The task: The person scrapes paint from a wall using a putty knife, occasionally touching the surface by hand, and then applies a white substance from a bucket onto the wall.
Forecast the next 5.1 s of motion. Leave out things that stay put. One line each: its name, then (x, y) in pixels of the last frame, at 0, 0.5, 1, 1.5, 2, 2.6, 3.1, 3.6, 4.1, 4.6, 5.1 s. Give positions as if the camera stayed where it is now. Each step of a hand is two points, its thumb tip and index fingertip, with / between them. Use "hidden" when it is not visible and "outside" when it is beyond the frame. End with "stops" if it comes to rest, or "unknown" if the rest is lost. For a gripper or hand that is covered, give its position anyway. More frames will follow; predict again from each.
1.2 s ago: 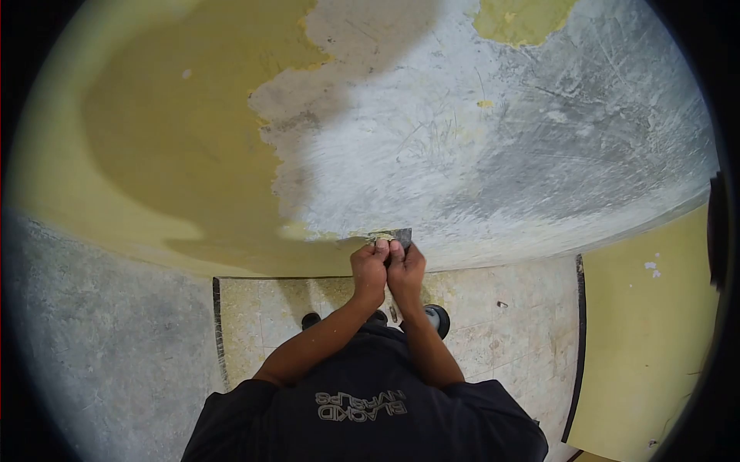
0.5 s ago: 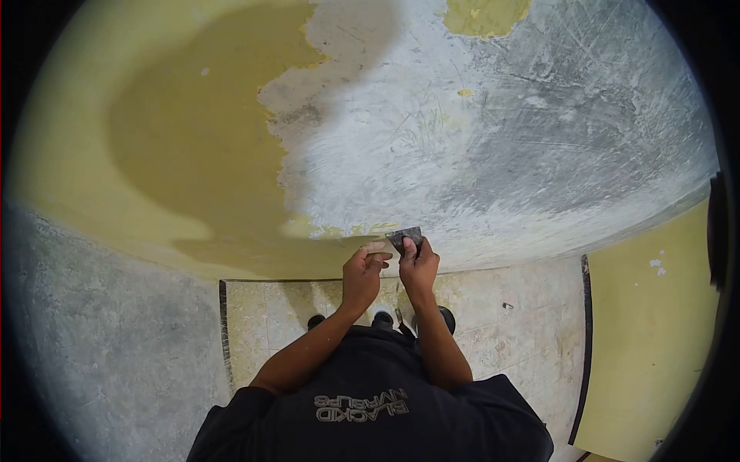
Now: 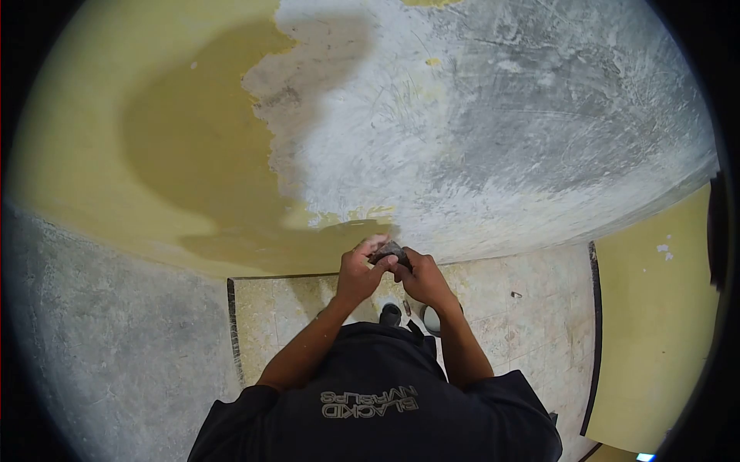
metal putty knife: (393, 254) (429, 241) (406, 215) (412, 217) (404, 220) (401, 220) (394, 225) stops
left hand: (395, 258)/(386, 240) (342, 241)/(327, 223) (331, 209)/(265, 195) (333, 209)/(302, 206) (339, 209)/(308, 206) (363, 243)/(324, 230) (382, 224)/(393, 231) (385, 224)/(393, 233) (381, 221)/(389, 233) (383, 220)/(390, 232) (380, 214)/(389, 227)
right hand: (396, 260)/(400, 262) (427, 247)/(433, 250) (405, 218)/(420, 221) (406, 218)/(422, 224) (395, 220)/(405, 223) (393, 220)/(400, 231) (388, 226)/(385, 232) (391, 222)/(389, 228) (387, 225)/(381, 236) (388, 220)/(385, 230) (390, 219)/(384, 230)

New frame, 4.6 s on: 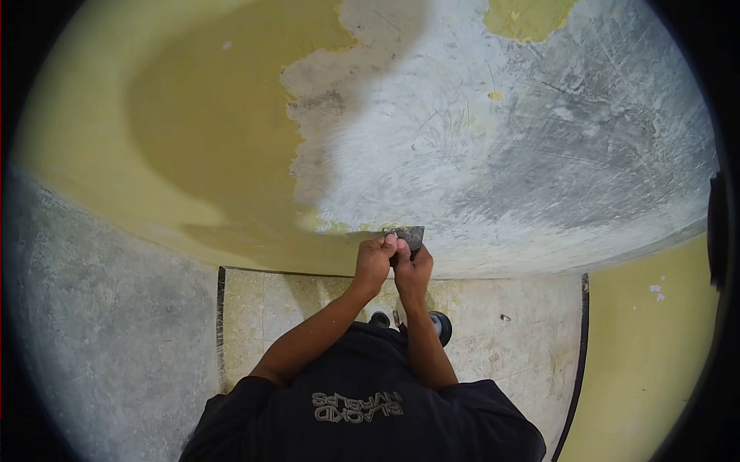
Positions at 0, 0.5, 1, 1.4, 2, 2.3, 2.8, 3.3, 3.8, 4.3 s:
metal putty knife: (405, 240) (404, 238) (397, 243) (394, 241) (393, 242) (391, 241) (397, 236) (384, 243) stops
left hand: (394, 235)/(399, 248) (392, 229)/(399, 244) (386, 237)/(396, 250) (383, 236)/(392, 252) (382, 235)/(387, 249) (378, 236)/(381, 250) (384, 230)/(392, 245) (372, 237)/(380, 249) (372, 240)/(373, 250) (376, 234)/(379, 245)
right hand: (400, 237)/(395, 246) (402, 237)/(394, 247) (396, 241)/(395, 245) (392, 241)/(389, 248) (392, 238)/(385, 248) (387, 241)/(378, 254) (394, 234)/(391, 241) (381, 242)/(373, 247) (380, 241)/(367, 247) (388, 236)/(379, 243)

